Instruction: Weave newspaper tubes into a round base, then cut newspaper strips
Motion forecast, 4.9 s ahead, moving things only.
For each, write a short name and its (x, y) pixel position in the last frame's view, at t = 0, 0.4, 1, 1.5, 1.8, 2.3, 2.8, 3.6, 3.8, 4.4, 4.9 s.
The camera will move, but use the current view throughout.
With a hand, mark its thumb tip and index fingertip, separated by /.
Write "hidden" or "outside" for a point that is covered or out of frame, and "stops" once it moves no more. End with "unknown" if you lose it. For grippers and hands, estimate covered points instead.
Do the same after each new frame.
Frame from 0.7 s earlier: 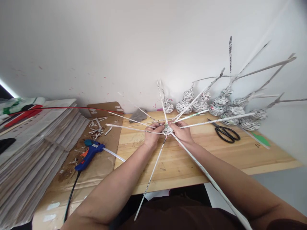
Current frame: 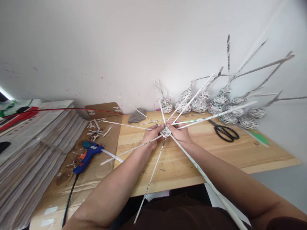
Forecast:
woven newspaper base with long spokes: (166, 132) (165, 131) (165, 131) (166, 131) (164, 131) (166, 131) (167, 128) (172, 127) (169, 134) (169, 136) (168, 136)
left hand: (166, 123)/(164, 128) (165, 123)/(161, 129) (164, 122)/(162, 128) (165, 122)/(162, 129) (164, 123)/(161, 127) (167, 126)/(165, 125) (166, 121)/(163, 122) (167, 130)/(166, 127) (164, 135)/(165, 129) (165, 136)/(164, 129) (167, 132)/(162, 126)
right hand: (166, 122)/(167, 123) (165, 124)/(167, 124) (164, 125)/(167, 126) (167, 124)/(169, 126) (163, 126)/(165, 128) (163, 127)/(164, 127) (167, 122)/(167, 123) (169, 124)/(173, 125) (165, 131)/(167, 131) stops

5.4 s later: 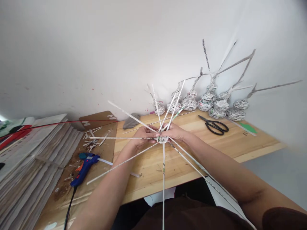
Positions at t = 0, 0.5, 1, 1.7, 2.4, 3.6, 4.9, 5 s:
right hand: (158, 135)/(158, 134) (157, 135)/(159, 134) (158, 133)/(158, 132) (158, 132)/(158, 130) (156, 129)/(157, 128) (157, 127)/(160, 129) stops

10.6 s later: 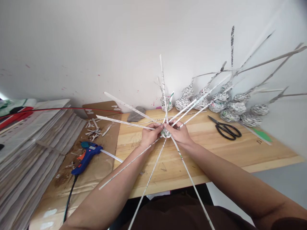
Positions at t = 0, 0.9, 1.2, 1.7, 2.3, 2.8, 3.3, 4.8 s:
left hand: (167, 125)/(162, 129) (164, 124)/(160, 128) (164, 124)/(160, 128) (166, 125)/(161, 129) (166, 125)/(162, 126) (165, 126)/(163, 126) (163, 122)/(161, 128) (166, 129)/(164, 121)

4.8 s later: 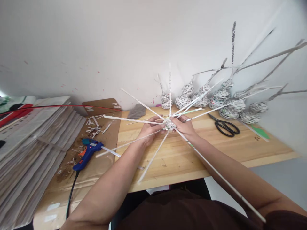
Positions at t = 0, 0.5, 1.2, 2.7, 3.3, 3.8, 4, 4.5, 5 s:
woven newspaper base with long spokes: (169, 124) (167, 129) (164, 129) stops
left hand: (166, 125)/(163, 118) (165, 130)/(164, 123) (164, 122)/(161, 124) (167, 126)/(161, 127) stops
right hand: (168, 117)/(170, 122) (165, 122)/(167, 125) (162, 124)/(165, 126) (163, 123)/(165, 123) (164, 123)/(166, 125) (162, 126)/(165, 126) (161, 130)/(166, 128) (163, 124)/(167, 125) (164, 121)/(167, 122)

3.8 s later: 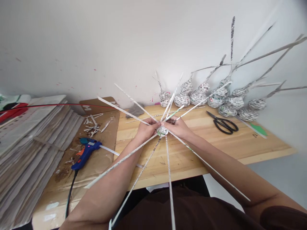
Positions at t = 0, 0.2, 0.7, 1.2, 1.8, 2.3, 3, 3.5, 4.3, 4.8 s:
woven newspaper base with long spokes: (162, 130) (161, 130) (164, 130) (163, 130) (159, 123) (162, 125) (164, 127) stops
left hand: (164, 124)/(159, 125) (163, 124)/(159, 124) (164, 123)/(161, 124) (164, 122)/(159, 125) (158, 117)/(154, 121) (161, 119)/(158, 120) stops
right hand: (161, 125)/(163, 124) (160, 129)/(165, 126) (161, 122)/(166, 123) (162, 120)/(166, 120) (165, 116)/(164, 120) (161, 119)/(166, 124) (162, 119)/(164, 122) (162, 119)/(167, 122) (162, 119)/(167, 122) (164, 118)/(168, 122)

